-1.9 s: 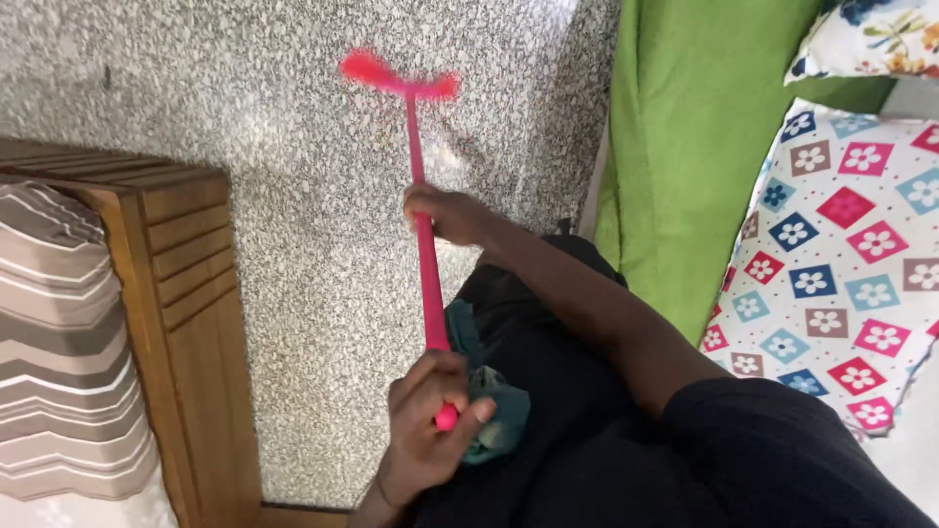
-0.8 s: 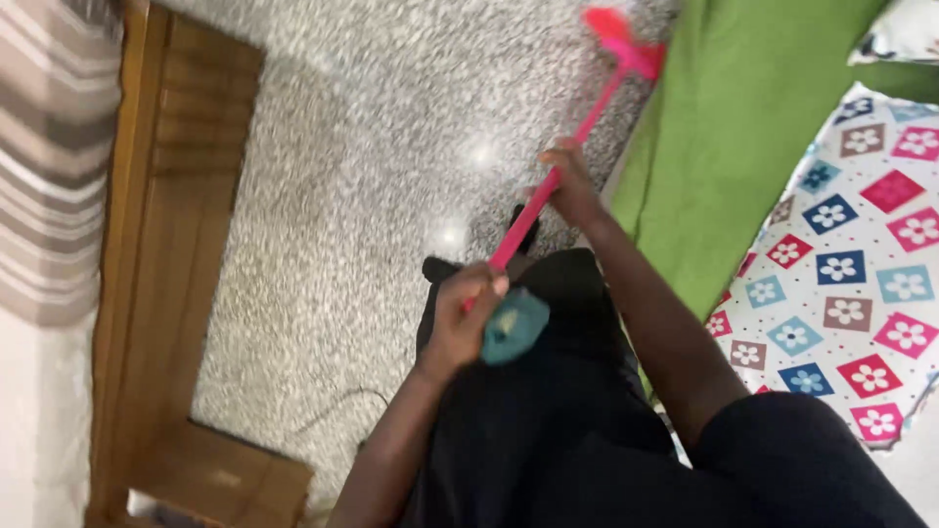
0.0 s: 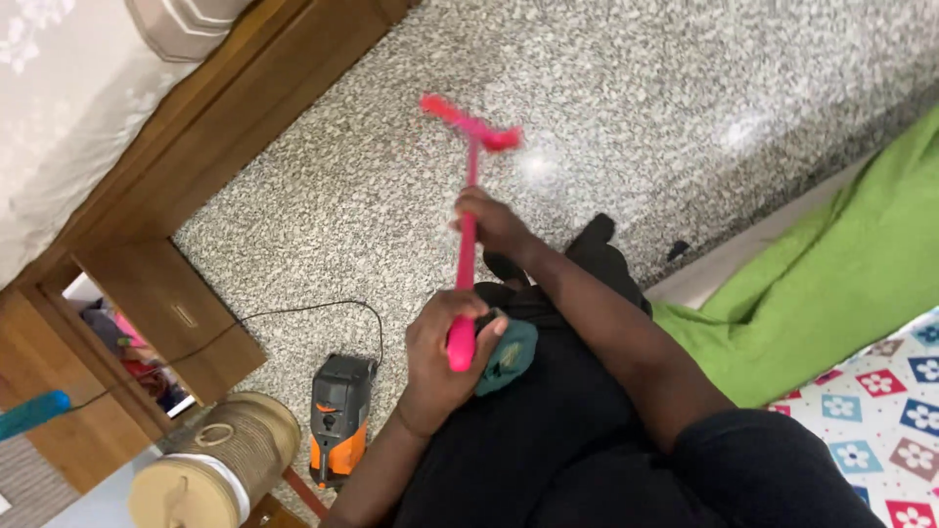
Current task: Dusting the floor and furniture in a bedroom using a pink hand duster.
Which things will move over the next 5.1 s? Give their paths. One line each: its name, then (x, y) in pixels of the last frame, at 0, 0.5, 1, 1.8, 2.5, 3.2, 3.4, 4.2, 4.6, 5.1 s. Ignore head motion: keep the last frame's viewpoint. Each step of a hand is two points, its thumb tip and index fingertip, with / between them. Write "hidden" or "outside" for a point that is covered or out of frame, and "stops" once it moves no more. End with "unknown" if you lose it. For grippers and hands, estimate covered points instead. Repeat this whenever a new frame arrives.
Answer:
pink long-handled duster: (469, 217) (546, 128) (371, 76) (402, 154) (436, 209) (575, 39) (547, 112) (713, 85) outside outside
teal cleaning cloth: (509, 353) (488, 223) (373, 146) (383, 259) (403, 317) (575, 137) (597, 118) (694, 69) outside outside
left hand: (503, 320)/(476, 312) (496, 194)/(484, 186) (360, 131)/(345, 123) (394, 236)/(370, 234) (401, 283)/(385, 286) (577, 102)/(560, 99) (595, 74)/(574, 76) (723, 32)/(717, 34) outside outside
right hand: (452, 229)/(461, 222) (531, 145)/(542, 139) (381, 145)/(383, 125) (413, 196)/(418, 183) (443, 226)/(445, 218) (526, 113)/(531, 89) (526, 160)/(531, 151) (642, 135)/(645, 135) (612, 52)/(623, 44) outside

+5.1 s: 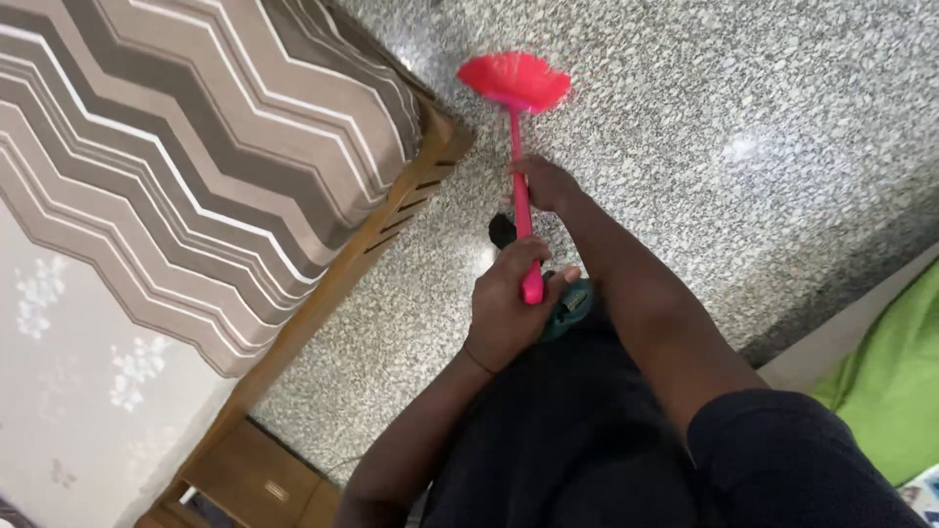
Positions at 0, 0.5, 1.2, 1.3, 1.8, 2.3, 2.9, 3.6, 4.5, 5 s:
pink long-handled duster: (519, 176) (520, 92) outside outside (593, 15) outside outside outside outside outside
teal cleaning cloth: (568, 307) (543, 227) outside outside outside outside outside outside outside outside
left hand: (574, 274)/(545, 252) (555, 196)/(520, 191) outside outside outside outside/(908, 4) outside outside outside outside
right hand: (506, 202)/(512, 168) (517, 115)/(525, 90) (517, 12)/outside outside (584, 94)/(569, 73) (677, 13)/outside outside outside outside outside

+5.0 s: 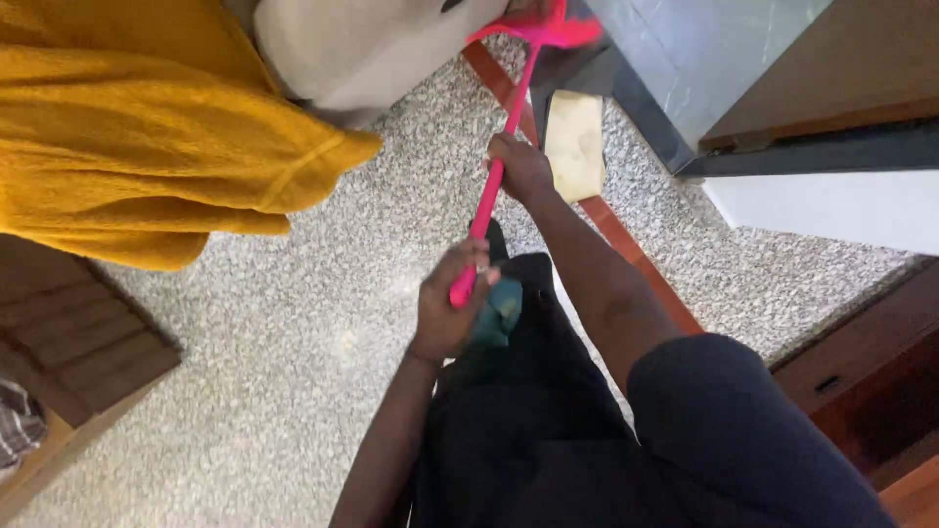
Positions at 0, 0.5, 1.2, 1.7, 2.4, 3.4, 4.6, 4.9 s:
pink long-handled duster: (502, 154) (515, 166) (468, 146) (387, 240) (352, 275) (431, 384) (380, 518) (412, 520)
teal cleaning cloth: (497, 312) (534, 282) (437, 259) (451, 322) (361, 421) outside outside outside
left hand: (496, 275)/(483, 262) (519, 274)/(509, 260) (419, 228)/(416, 228) (452, 316)/(433, 313) (371, 392)/(349, 375) (422, 518)/(413, 521) outside outside
right hand: (487, 163)/(493, 158) (485, 187)/(500, 183) (452, 158)/(464, 154) (378, 265)/(388, 251) (370, 267)/(371, 260) (424, 366)/(434, 361) (370, 485)/(378, 476) (405, 482)/(410, 473)

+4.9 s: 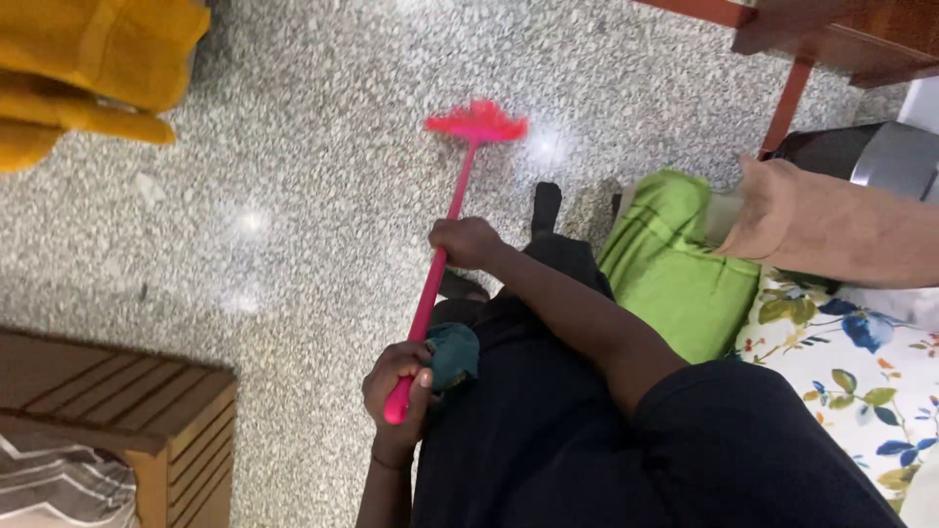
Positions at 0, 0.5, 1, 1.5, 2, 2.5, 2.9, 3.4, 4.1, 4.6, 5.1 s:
pink long-handled duster: (445, 246) (595, 81) (720, 106) (760, 120) (758, 52) (898, 22) outside outside outside outside outside
teal cleaning cloth: (452, 356) (610, 196) (744, 172) (838, 139) (788, 30) outside outside outside outside outside outside
left hand: (429, 369)/(421, 372) (595, 166)/(589, 159) (741, 138)/(717, 139) (834, 137)/(839, 107) (791, 24)/(811, 4) outside outside outside outside outside outside
right hand: (442, 259)/(440, 248) (556, 139)/(557, 108) (642, 135)/(648, 131) (668, 156)/(672, 149) (656, 97)/(663, 86) (795, 30)/(807, 42) outside outside outside outside outside/(748, 5)

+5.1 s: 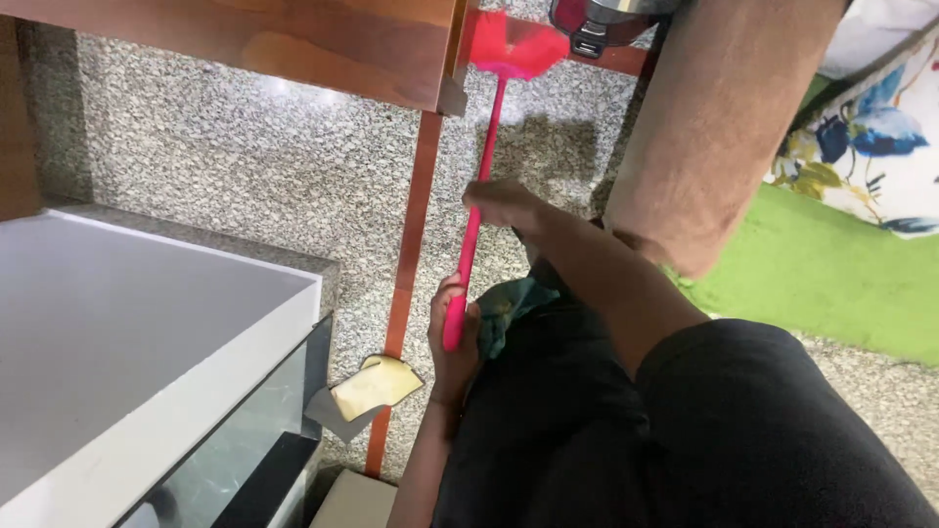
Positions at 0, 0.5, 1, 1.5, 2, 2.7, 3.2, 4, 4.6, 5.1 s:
pink long-handled duster: (480, 188) (490, 327) (537, 271) (586, 144) (563, 178) (562, 322) (537, 332) (530, 401) (551, 345) (617, 413)
teal cleaning cloth: (506, 309) (502, 447) (586, 433) (677, 295) (638, 311) (590, 458) (544, 473) outside (601, 490) outside
left hand: (474, 306)/(463, 288) (483, 497)/(471, 461) (599, 473)/(555, 420) (708, 352)/(652, 284) (650, 347)/(616, 295) (600, 519)/(566, 477) (549, 495)/(527, 480) outside (599, 504)/(576, 498) outside
right hand: (469, 204)/(474, 211) (481, 334)/(491, 312) (522, 279)/(524, 249) (577, 158)/(571, 147) (552, 200)/(539, 181) (535, 309)/(547, 298) (510, 345)/(518, 325) (511, 385)/(522, 367) (530, 334)/(535, 321) (577, 396)/(580, 379)

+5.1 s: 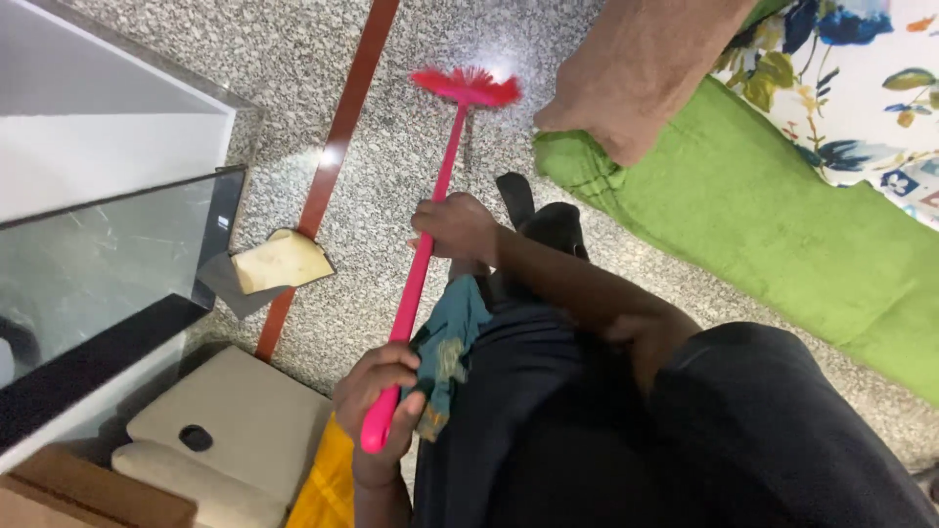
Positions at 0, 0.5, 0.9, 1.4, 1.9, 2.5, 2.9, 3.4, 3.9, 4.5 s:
pink long-handled duster: (430, 232) (455, 245) (462, 318) (475, 422) (462, 356) (459, 384) (529, 418) (518, 440) (619, 442) (630, 439)
teal cleaning cloth: (448, 345) (485, 352) (501, 453) outside (517, 491) (551, 491) (596, 503) (629, 512) outside outside
left hand: (423, 390)/(410, 376) (482, 377)/(463, 371) (500, 494)/(479, 471) outside (515, 498)/(495, 486) outside/(534, 514) (610, 511)/(590, 515) outside outside outside
right hand: (418, 242)/(426, 227) (455, 257)/(454, 249) (456, 309)/(462, 299) (475, 391)/(474, 379) (473, 332)/(473, 328) (461, 365)/(453, 359) (537, 399)/(529, 394) (514, 421)/(509, 416) (609, 405)/(612, 391) (609, 384)/(597, 370)

